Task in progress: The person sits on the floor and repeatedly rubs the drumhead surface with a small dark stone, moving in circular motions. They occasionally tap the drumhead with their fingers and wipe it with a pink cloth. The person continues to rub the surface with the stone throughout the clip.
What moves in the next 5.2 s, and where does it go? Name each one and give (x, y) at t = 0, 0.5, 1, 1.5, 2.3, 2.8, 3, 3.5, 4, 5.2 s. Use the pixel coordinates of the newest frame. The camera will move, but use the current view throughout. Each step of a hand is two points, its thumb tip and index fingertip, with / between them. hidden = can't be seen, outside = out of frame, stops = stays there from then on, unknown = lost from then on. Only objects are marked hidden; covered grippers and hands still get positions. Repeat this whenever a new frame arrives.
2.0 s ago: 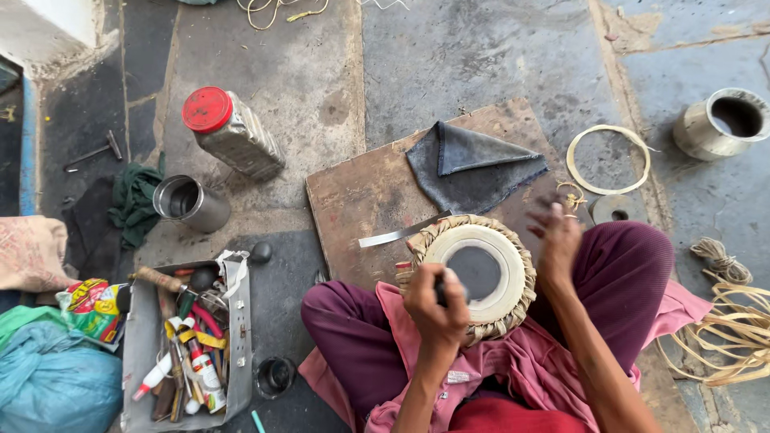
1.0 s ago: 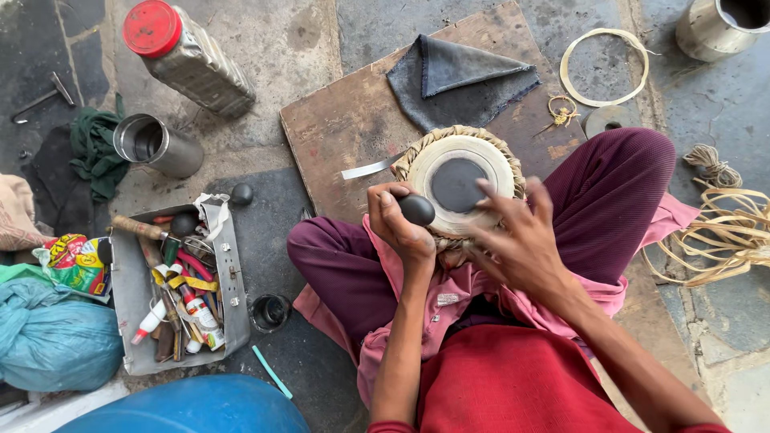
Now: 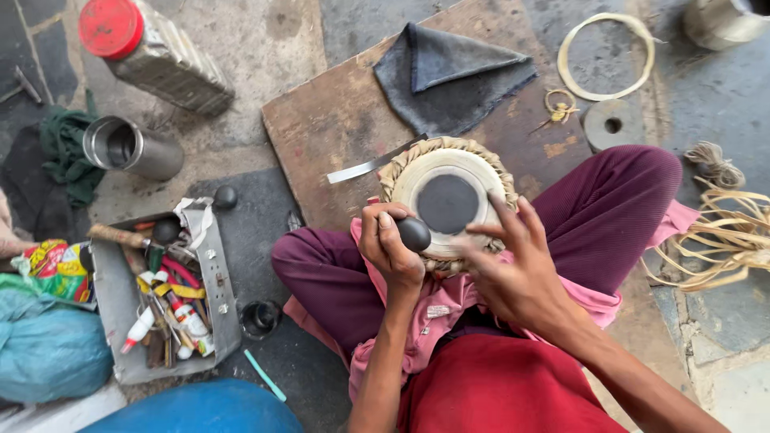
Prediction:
tabla drum: (448, 206) (448, 206) (424, 199) (400, 223) (397, 209) (399, 208) (387, 204) (390, 205) (406, 188) (445, 201)
pink cloth: (448, 301) (448, 301) (448, 301) (448, 301) (448, 301) (448, 301) (448, 301) (448, 301) (448, 301) (508, 293)
left hand: (382, 216)/(398, 218) (392, 199)/(402, 209) (408, 193)/(409, 191) (360, 164)/(351, 154) (338, 128)/(335, 117) (359, 132)/(359, 122) (404, 157)/(407, 146) (396, 148)/(405, 147) (370, 92)/(374, 96) (432, 134)/(437, 144)
right hand: (477, 267)/(466, 242) (518, 210)/(550, 161) (472, 171)/(466, 131) (435, 158)/(416, 144) (444, 146)/(424, 138) (447, 146)/(429, 140) (444, 146)/(434, 136) (460, 160)/(451, 145) (470, 144)/(457, 133) (598, 238)/(612, 225)

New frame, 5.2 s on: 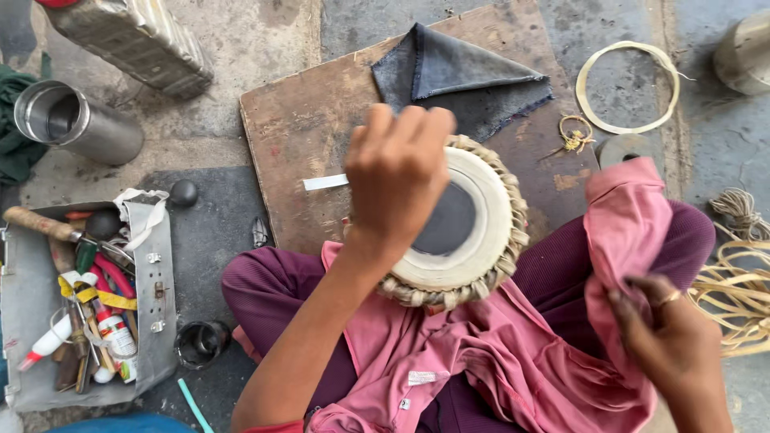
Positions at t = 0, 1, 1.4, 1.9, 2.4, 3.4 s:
tabla drum: (443, 221) (449, 223) (452, 224) (454, 229) (456, 230) (395, 203)
pink cloth: (505, 343) (482, 314) (466, 319) (419, 357) stops
left hand: (434, 136)/(439, 149) (440, 133)/(438, 141) (442, 137)/(440, 142) (449, 146)/(442, 156) (437, 160)/(431, 168) (443, 155)/(451, 166)
right hand: (613, 286)/(628, 272) (560, 211)/(562, 191) (550, 210)/(539, 196) (609, 307)/(601, 286) (635, 344)/(638, 324) (484, 127)/(450, 130)

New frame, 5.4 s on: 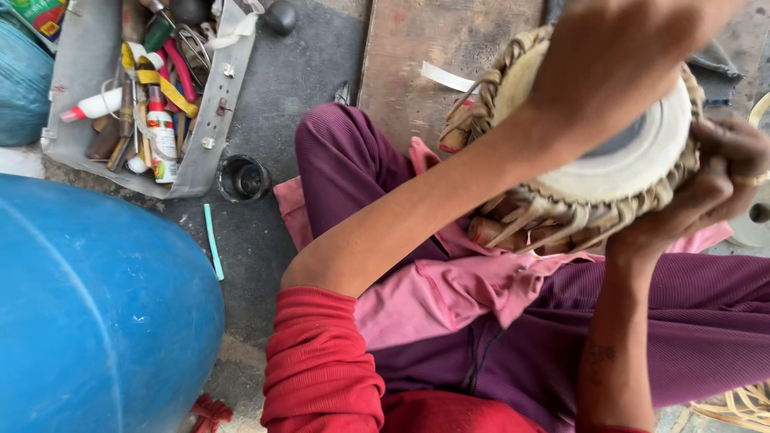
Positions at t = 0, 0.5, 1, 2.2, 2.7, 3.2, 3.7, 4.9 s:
tabla drum: (584, 138) (580, 140) (605, 183) (595, 169) (593, 168) (593, 172) (600, 173) (615, 171)
small dark polishing stone: hidden hidden hidden (708, 173) (695, 167) (695, 167) (697, 169) (680, 233)
pink cloth: (451, 289) (451, 289) (451, 289) (438, 292) (432, 292) (455, 275) (425, 289) (462, 282)
left hand: outside (724, 86)/(703, 91) (715, 69)/(695, 62) (422, 218)/(425, 206) (422, 240)/(425, 235) (417, 263)/(411, 237) (411, 265)/(406, 260) (455, 328)/(465, 285)
right hand: (710, 177)/(704, 154) (690, 194)/(704, 167) (698, 195)/(722, 170) (693, 120)/(684, 119) (678, 127)/(672, 126) (681, 131)/(671, 121) (699, 125)/(682, 118) outside/(722, 102)

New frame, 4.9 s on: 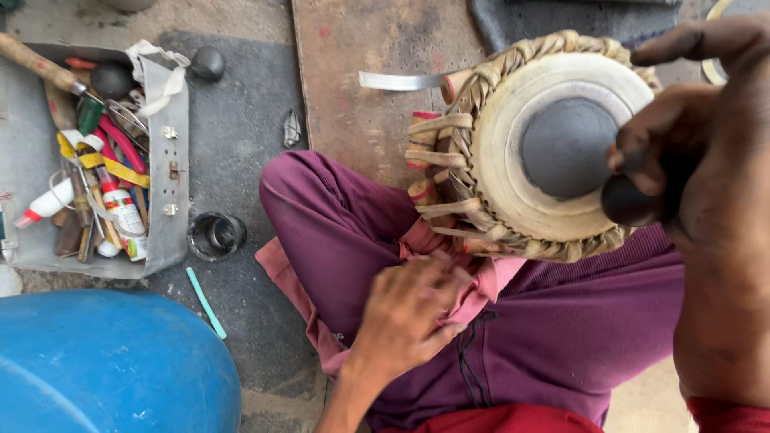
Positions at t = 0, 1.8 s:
tabla drum: (553, 150) (599, 136)
pink cloth: (451, 279) (414, 299)
left hand: (458, 325)/(455, 281) (532, 191)/(535, 120)
right hand: (688, 83)/(636, 58) (599, 110)/(607, 117)

